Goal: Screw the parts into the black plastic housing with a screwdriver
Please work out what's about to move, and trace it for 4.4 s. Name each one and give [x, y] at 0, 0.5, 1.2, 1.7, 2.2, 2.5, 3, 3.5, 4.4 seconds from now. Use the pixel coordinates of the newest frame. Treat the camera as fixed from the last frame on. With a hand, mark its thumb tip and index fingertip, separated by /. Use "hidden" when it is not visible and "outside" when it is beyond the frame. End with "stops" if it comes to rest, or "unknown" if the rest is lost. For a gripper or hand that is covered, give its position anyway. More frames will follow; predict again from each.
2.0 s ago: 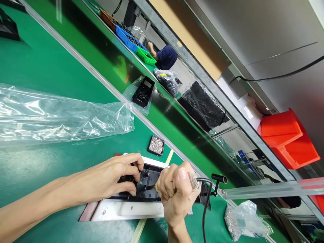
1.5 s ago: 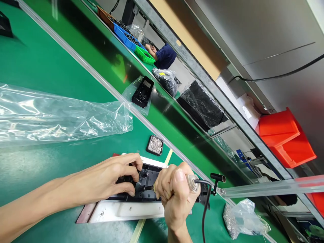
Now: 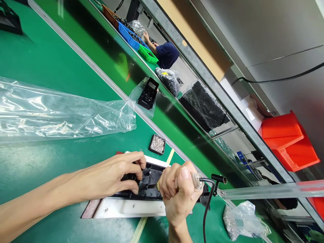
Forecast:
corded screwdriver-like tool with yellowish handle: [176, 183] [176, 184] [197, 189] [188, 186] [183, 185] [181, 184] [180, 182] [178, 183] [177, 184]
right hand: [181, 161]/[179, 189] [182, 162]/[179, 190] [210, 168]/[200, 196] [194, 165]/[188, 191] [189, 163]/[185, 189] [186, 162]/[182, 190] [186, 158]/[182, 186] [185, 160]/[181, 187] [183, 162]/[180, 189]

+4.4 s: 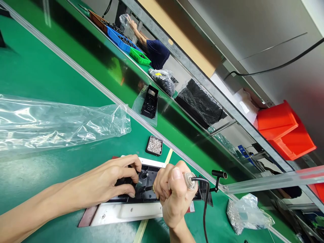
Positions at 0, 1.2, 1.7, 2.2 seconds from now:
corded screwdriver-like tool with yellowish handle: [170, 184] [244, 206] [261, 202] [296, 230]
right hand: [174, 161]/[174, 189] [261, 185]/[249, 219] [275, 187]/[269, 214] [309, 214]/[308, 242]

